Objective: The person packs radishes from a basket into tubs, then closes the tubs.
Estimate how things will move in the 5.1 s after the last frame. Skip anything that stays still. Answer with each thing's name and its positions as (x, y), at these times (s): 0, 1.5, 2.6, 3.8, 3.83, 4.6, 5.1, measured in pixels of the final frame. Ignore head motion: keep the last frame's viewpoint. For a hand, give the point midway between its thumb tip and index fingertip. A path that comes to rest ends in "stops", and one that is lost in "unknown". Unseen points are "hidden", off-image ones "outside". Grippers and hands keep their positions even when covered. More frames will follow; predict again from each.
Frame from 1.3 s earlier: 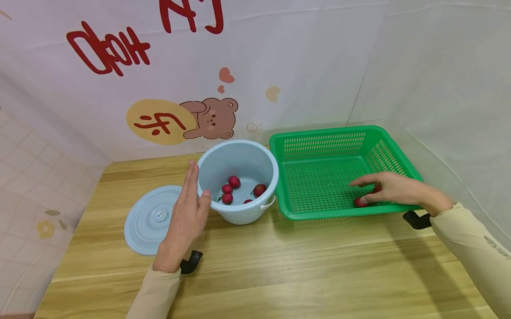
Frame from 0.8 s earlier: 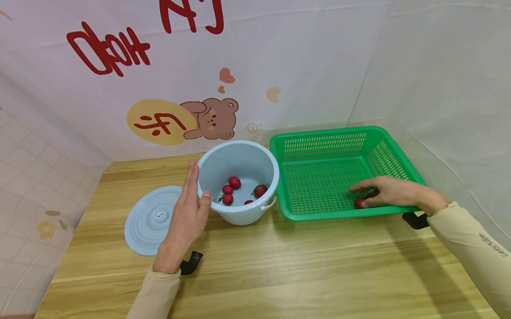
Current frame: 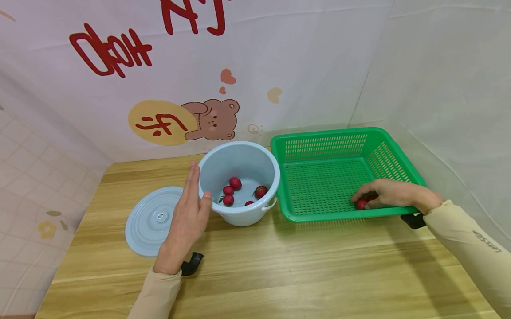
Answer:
red radish: (362, 205) (361, 188) (345, 174) (289, 168) (286, 169) (251, 179) (249, 201)
right hand: (360, 206) (363, 189) (350, 175) (290, 169) (288, 170) (248, 182) (243, 185)

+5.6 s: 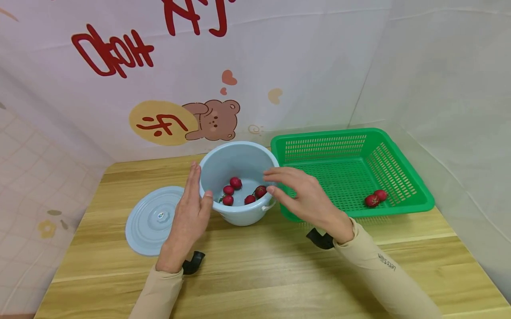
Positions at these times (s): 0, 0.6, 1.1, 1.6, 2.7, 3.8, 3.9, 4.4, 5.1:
red radish: (371, 201) (371, 201) (371, 201) (371, 201) (371, 201) (368, 196) (367, 197) (367, 196) (367, 190)
right hand: (267, 188) (318, 190) (349, 187) (360, 190) (365, 188) (362, 193) (362, 194) (363, 198) (365, 190)

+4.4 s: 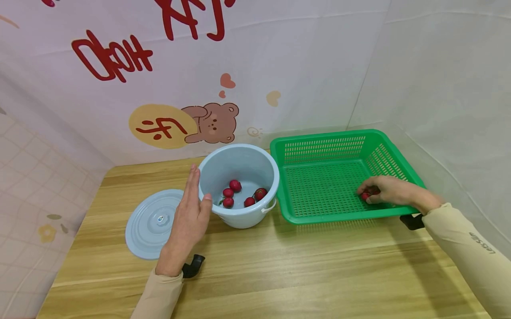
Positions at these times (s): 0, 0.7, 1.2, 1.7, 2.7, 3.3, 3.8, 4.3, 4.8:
red radish: (366, 197) (365, 190) (365, 187) (357, 184) (315, 180) (283, 176) (261, 179) (255, 184) (243, 198)
right hand: (363, 199) (364, 191) (365, 188) (357, 185) (316, 181) (283, 178) (261, 182) (254, 186) (266, 187)

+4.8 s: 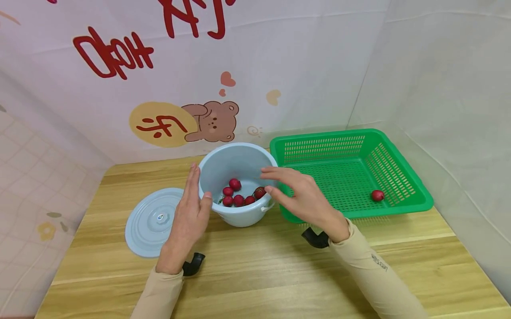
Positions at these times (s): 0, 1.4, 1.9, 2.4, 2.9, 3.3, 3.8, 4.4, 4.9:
red radish: (377, 195) (377, 195) (377, 195) (377, 195) (377, 195) (377, 195) (377, 195) (377, 195) (349, 204)
right hand: (265, 185) (350, 184) (361, 186) (365, 187) (364, 189) (362, 185) (361, 195) (346, 200) (345, 206)

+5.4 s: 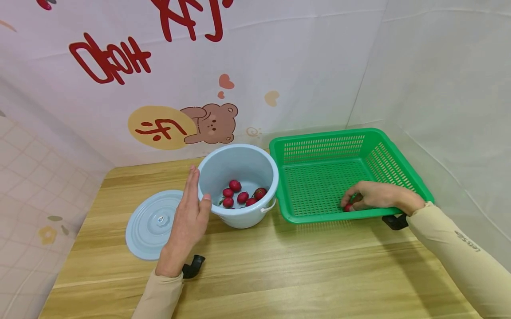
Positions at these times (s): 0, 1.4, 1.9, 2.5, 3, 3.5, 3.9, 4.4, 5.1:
red radish: (349, 207) (336, 186) (320, 180) (290, 176) (264, 178) (250, 183) (250, 189) hidden hidden
right hand: (347, 210) (342, 185) (328, 179) (297, 175) (267, 178) (251, 184) (249, 186) (248, 192) (210, 228)

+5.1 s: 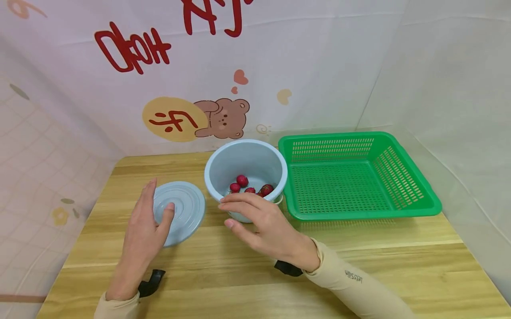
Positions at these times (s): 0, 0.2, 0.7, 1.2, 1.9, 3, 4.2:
light blue round tub lid: (172, 213) (172, 213) (172, 213) (172, 213) (169, 214) (157, 221) (147, 218)
left hand: (162, 192) (148, 195) (129, 203) (131, 204) (135, 214) (122, 213) (102, 213)
right hand: (222, 217) (207, 227) (190, 230) (189, 216) (191, 212) (190, 208) (183, 208)

